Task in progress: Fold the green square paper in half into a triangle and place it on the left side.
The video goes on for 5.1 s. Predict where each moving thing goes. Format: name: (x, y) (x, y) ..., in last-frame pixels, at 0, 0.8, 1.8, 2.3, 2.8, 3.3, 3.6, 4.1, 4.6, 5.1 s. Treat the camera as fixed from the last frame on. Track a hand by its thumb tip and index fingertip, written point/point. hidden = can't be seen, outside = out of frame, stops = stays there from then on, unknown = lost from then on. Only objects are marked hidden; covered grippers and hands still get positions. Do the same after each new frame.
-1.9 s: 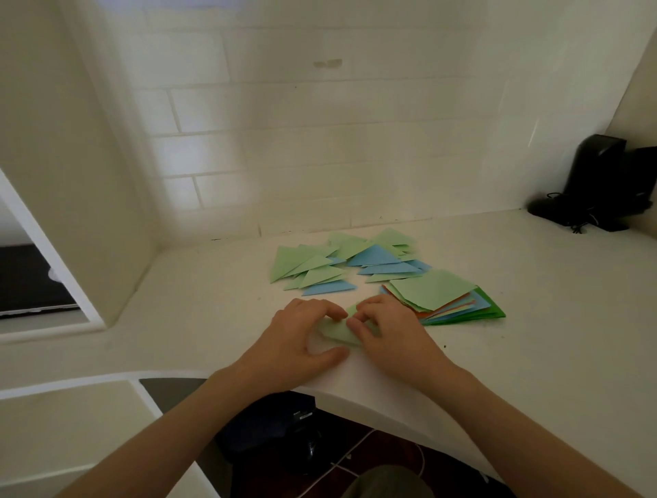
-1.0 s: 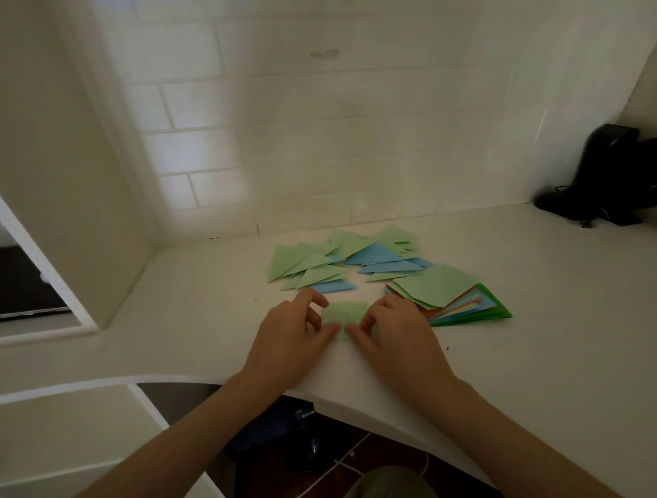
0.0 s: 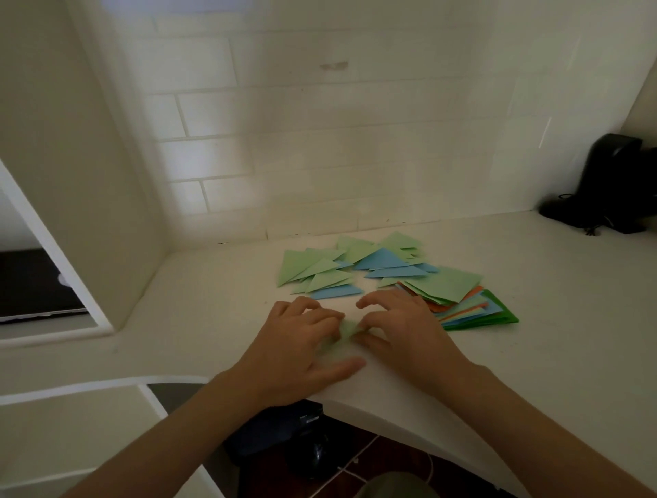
light green square paper: (345, 333) (343, 334) (311, 256) (302, 267) stops
stack of colored paper squares: (460, 304) (460, 304) (444, 302) (442, 302) (445, 300) (484, 305) (537, 310) (647, 329) outside outside
light green square paper: (445, 283) (445, 283) (445, 283) (449, 274) (448, 284) (483, 292) (538, 297) (649, 314) outside (608, 319)
left hand: (359, 356)/(342, 338) (326, 327)/(321, 318) (299, 248)/(292, 238) (438, 302)/(437, 283) (432, 317)/(414, 287) (468, 330)/(457, 294) (524, 334)/(507, 296) (627, 352)/(601, 310) (595, 346)/(578, 311) (528, 340)/(534, 297)
right hand: (355, 336)/(358, 333) (359, 333)/(367, 321) (473, 297)/(467, 281) (446, 305)/(442, 299) (456, 284)/(457, 287) (490, 311)/(503, 289) (544, 319)/(561, 297) outside/(655, 319) (641, 334)/(640, 336) (584, 336)/(583, 341)

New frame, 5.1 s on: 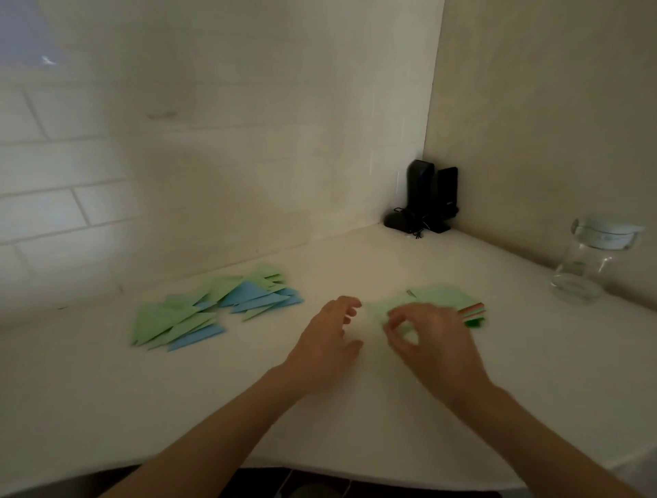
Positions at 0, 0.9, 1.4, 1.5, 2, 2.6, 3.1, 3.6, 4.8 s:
light green square paper: (393, 311) (377, 335) (367, 333) (361, 336) (374, 327) (376, 329) (379, 330) (370, 329) (367, 325)
left hand: (362, 338)/(361, 301) (359, 355)/(357, 345) (346, 364)/(358, 341) (342, 363)/(355, 343) (357, 341)/(353, 344) (352, 341)/(352, 328) (363, 351)/(359, 350) (356, 346)/(352, 347) (335, 328)/(342, 325)
right hand: (387, 327)/(388, 331) (375, 365)/(373, 345) (365, 357)/(370, 356) (366, 350)/(370, 355) (377, 360)/(378, 357) (376, 351)/(387, 337) (415, 336)/(385, 316) (375, 339)/(378, 340) (387, 338)/(386, 326)

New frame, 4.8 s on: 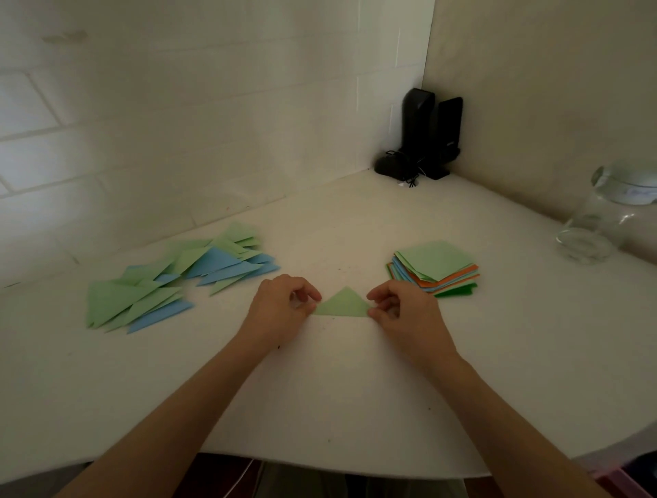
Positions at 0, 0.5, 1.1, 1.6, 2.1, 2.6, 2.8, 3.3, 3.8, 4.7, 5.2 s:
light green square paper: (344, 305) (355, 309) (327, 261) (306, 278) stops
light green square paper: (436, 259) (436, 259) (432, 256) (380, 265) (354, 305) (352, 305) (352, 308) (348, 310) (360, 307) (369, 322) (363, 323)
left hand: (313, 301)/(320, 298) (345, 303)/(335, 285) (316, 259)/(310, 250) (315, 264)/(321, 252) (348, 338)/(341, 335) (338, 335)/(337, 315) (334, 338)/(337, 316) (327, 330)/(333, 323) (352, 321)/(350, 320) (331, 334)/(356, 332) (350, 333)/(341, 328)
right hand: (369, 310)/(369, 298) (377, 303)/(378, 297) (435, 282)/(430, 275) (400, 275)/(400, 278) (349, 336)/(355, 342) (349, 338)/(349, 323) (359, 336)/(351, 323) (355, 324)/(358, 327) (361, 332)/(371, 338) (407, 328)/(378, 296) (363, 326)/(380, 334)

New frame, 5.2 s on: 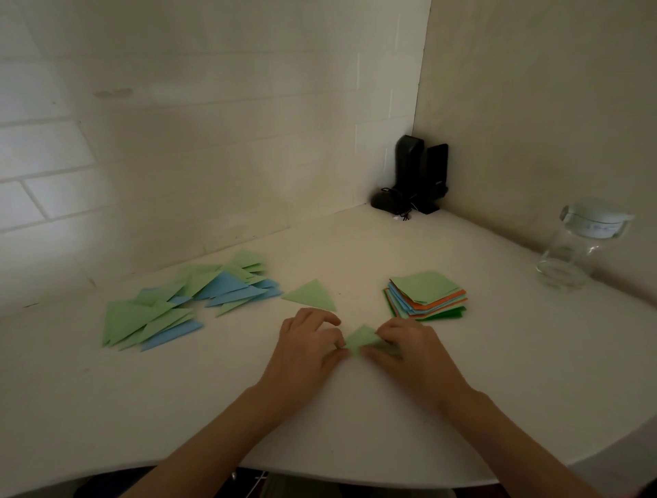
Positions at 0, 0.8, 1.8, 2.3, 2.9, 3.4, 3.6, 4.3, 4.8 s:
light green square paper: (311, 296) (311, 296) (316, 295) (318, 309) (323, 318) (312, 321) stops
light green square paper: (362, 340) (365, 342) (351, 289) (309, 290) (307, 299) stops
light green square paper: (426, 286) (426, 286) (426, 286) (426, 286) (426, 286) (430, 285) (433, 286) (418, 306) (381, 352)
left hand: (350, 350)/(342, 347) (342, 336)/(343, 324) (311, 291)/(310, 283) (322, 327)/(315, 319) (319, 316)/(315, 314) (385, 335)/(389, 322) (383, 335)/(387, 324) (370, 340)/(376, 318) (371, 373)/(359, 370)
right hand: (362, 344)/(378, 352) (386, 349)/(388, 332) (371, 295)/(371, 303) (329, 291)/(332, 288) (424, 282)/(410, 272) (420, 309)/(416, 307) (422, 313)/(422, 314) (413, 317)/(422, 310) (377, 376)/(375, 372)

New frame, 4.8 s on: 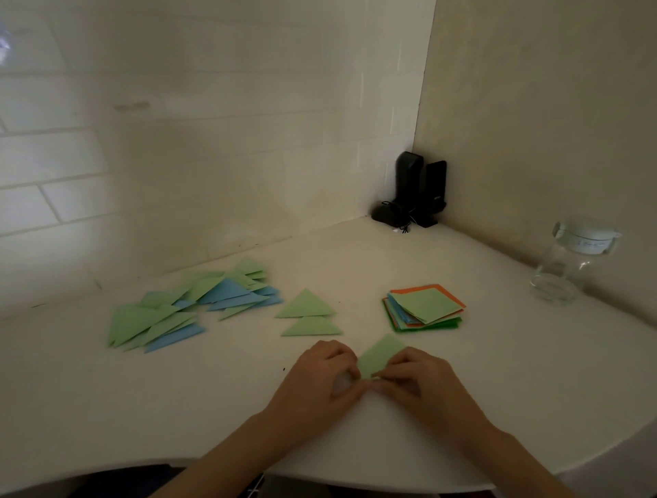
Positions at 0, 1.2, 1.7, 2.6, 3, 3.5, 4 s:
light green square paper: (379, 356) (369, 361) (377, 354) (382, 358) (367, 359) stops
left hand: (369, 379)/(358, 376) (356, 384)/(365, 375) (365, 365)/(345, 365) (384, 382)/(373, 370) (356, 362)/(344, 365) (346, 360)/(343, 351) (362, 356)/(360, 343)
right hand: (375, 382)/(373, 379) (373, 369)/(369, 368) (378, 367)/(388, 375) (398, 361)/(381, 337) (367, 360)/(377, 363) (380, 367)/(382, 346) (380, 369)/(382, 352)

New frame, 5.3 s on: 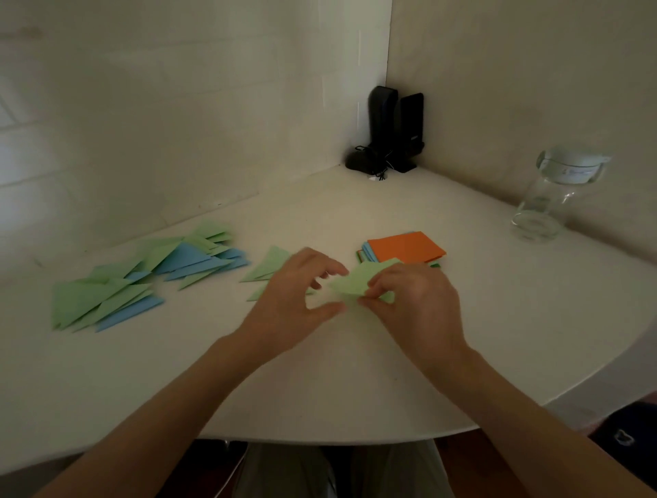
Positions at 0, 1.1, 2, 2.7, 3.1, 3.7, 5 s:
light green square paper: (359, 280) (349, 302) (340, 309) (341, 322) (339, 318) (344, 324) (329, 321)
left hand: (344, 305)/(345, 276) (341, 341)/(335, 332) (323, 330)/(331, 310) (324, 338)/(324, 339) (335, 333)/(315, 332) (319, 332)/(328, 323) (320, 318)/(303, 320)
right hand: (361, 303)/(371, 299) (333, 334)/(340, 333) (348, 325)/(345, 312) (349, 343)/(351, 338) (341, 337)/(355, 340) (357, 342)/(357, 315) (338, 322)/(354, 312)

